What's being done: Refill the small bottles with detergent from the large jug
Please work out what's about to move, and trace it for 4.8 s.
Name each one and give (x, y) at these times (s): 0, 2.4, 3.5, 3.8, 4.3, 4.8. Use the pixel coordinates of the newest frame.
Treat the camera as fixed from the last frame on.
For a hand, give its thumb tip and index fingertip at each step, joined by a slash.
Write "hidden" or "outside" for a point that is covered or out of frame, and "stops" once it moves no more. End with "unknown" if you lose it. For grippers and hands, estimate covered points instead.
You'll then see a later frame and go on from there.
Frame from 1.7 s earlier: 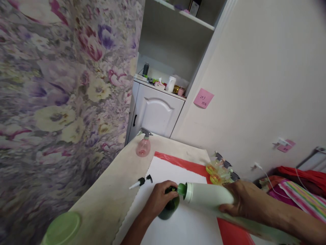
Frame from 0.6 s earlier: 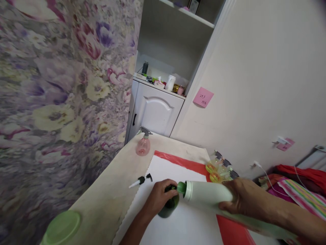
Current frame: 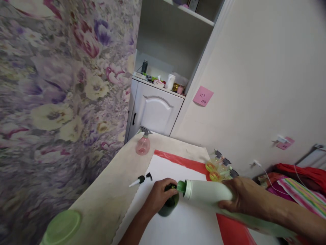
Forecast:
large pale green detergent jug: (218, 199) (216, 212) (184, 165) (185, 162) stops
dark green round bottle: (169, 201) (170, 202) (170, 194) (170, 198) (166, 200) (167, 200)
left hand: (176, 191)/(179, 187) (176, 191)/(179, 187) (172, 192)/(176, 185) (172, 196)/(175, 183) (141, 181)/(144, 178) (134, 181)/(141, 178)
right hand: (223, 204)/(228, 201) (222, 214)/(228, 215) (196, 165)/(194, 178) (204, 181)/(205, 178) (168, 213)/(177, 189) (165, 214)/(173, 187)

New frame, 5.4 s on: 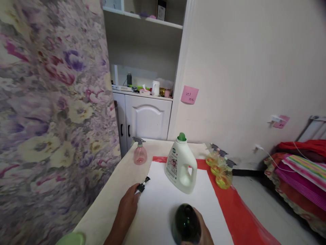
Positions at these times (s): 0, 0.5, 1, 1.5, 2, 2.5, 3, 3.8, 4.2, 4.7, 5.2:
black pump head with white tube: (141, 187) (149, 189) (184, 184) (187, 204) (187, 208) (184, 207) (183, 203) (187, 204) stops
left hand: (138, 192)/(142, 185) (156, 199)/(152, 190) (196, 191)/(185, 179) (194, 212)/(183, 194) (197, 214)/(191, 205) (196, 214)/(187, 202) (195, 211)/(186, 201) (196, 215)/(189, 200) (194, 215)/(187, 196) (194, 214)/(189, 198) (193, 213)/(186, 200)

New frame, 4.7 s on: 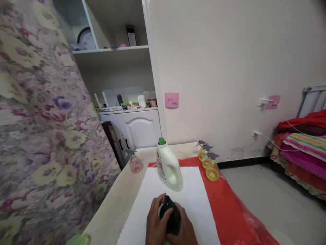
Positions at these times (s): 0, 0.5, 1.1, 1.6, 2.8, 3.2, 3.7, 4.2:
left hand: (169, 208)/(166, 196) (168, 208)/(166, 198) (170, 210)/(166, 197) (171, 206)/(168, 199) (171, 208)/(170, 199) (172, 206)/(172, 200) (172, 206)/(172, 198) (173, 207)/(170, 198)

